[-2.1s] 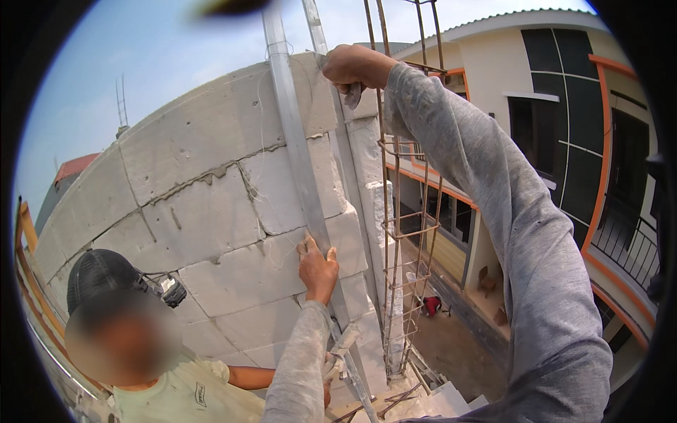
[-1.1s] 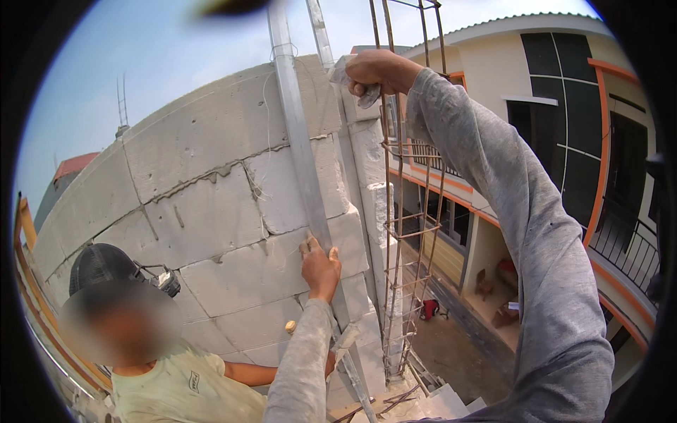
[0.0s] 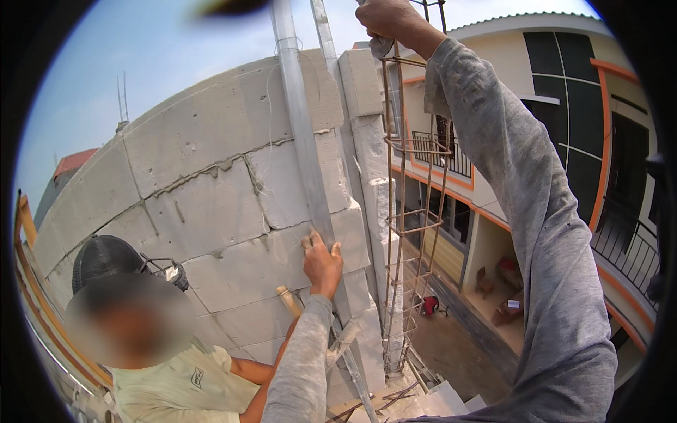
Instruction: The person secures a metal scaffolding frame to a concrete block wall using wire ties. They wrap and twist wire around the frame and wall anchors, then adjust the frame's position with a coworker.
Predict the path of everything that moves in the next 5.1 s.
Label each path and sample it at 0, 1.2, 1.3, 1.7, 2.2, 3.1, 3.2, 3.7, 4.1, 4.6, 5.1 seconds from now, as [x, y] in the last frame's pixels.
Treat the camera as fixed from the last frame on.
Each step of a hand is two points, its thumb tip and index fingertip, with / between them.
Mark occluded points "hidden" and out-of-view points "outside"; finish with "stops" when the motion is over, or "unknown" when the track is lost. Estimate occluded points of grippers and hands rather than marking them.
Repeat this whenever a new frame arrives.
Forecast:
machete-like steel blade with wrapped handle: [377, 32] [343, 79] [343, 59] [344, 77] [348, 64] [346, 84] [359, 19] [384, 62] [347, 43] [363, 28] [383, 35]
right hand: [361, 37]/[357, 35] [348, 86]/[349, 83] [354, 73]/[353, 69] [355, 90]/[356, 74] [363, 81]/[356, 69] [361, 90]/[360, 69] [375, 50]/[366, 44] [370, 47]/[366, 34] [373, 74]/[364, 55] [374, 59]/[375, 42] [385, 70]/[379, 47]

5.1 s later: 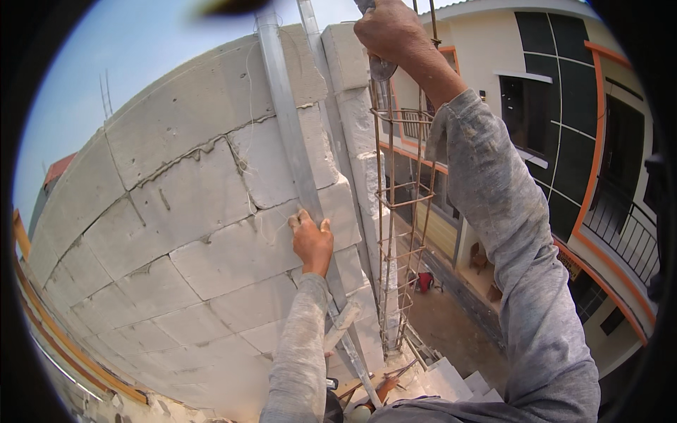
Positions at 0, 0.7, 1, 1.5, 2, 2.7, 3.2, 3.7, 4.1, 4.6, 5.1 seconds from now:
machete-like steel blade with wrapped handle: [365, 6] [331, 79] [370, 39] [372, 63] [350, 37] [350, 38] [340, 103] [342, 64] [342, 54] [338, 46] [325, 71]
right hand: [367, 40]/[361, 18] [352, 98]/[345, 63] [354, 37]/[355, 23] [368, 59]/[369, 28] [357, 78]/[364, 49] [358, 108]/[361, 69] [343, 135]/[345, 102] [342, 114]/[348, 84] [346, 112]/[354, 78] [338, 94]/[346, 71] [334, 104]/[338, 82]

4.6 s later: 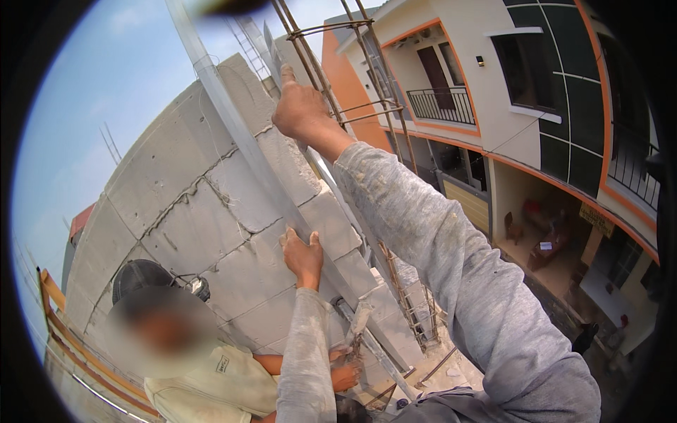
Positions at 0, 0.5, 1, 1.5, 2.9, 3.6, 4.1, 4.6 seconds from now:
machete-like steel blade with wrapped handle: [275, 63] [271, 92] [285, 105] [299, 118] [371, 100] [337, 172] [322, 183] [330, 200]
left hand: [315, 236]/[287, 228] [316, 234]/[287, 227] [307, 231]/[279, 224] [310, 235]/[281, 227] [349, 324]/[331, 315] [372, 393]/[360, 386] [365, 409]/[352, 402] [373, 411]/[361, 404]
right hand: [289, 111]/[294, 84] [287, 122]/[291, 97] [284, 133]/[292, 110] [303, 165]/[314, 129] [368, 125]/[371, 139] [351, 210]/[359, 209] [340, 195]/[345, 191] [346, 208]/[356, 210]

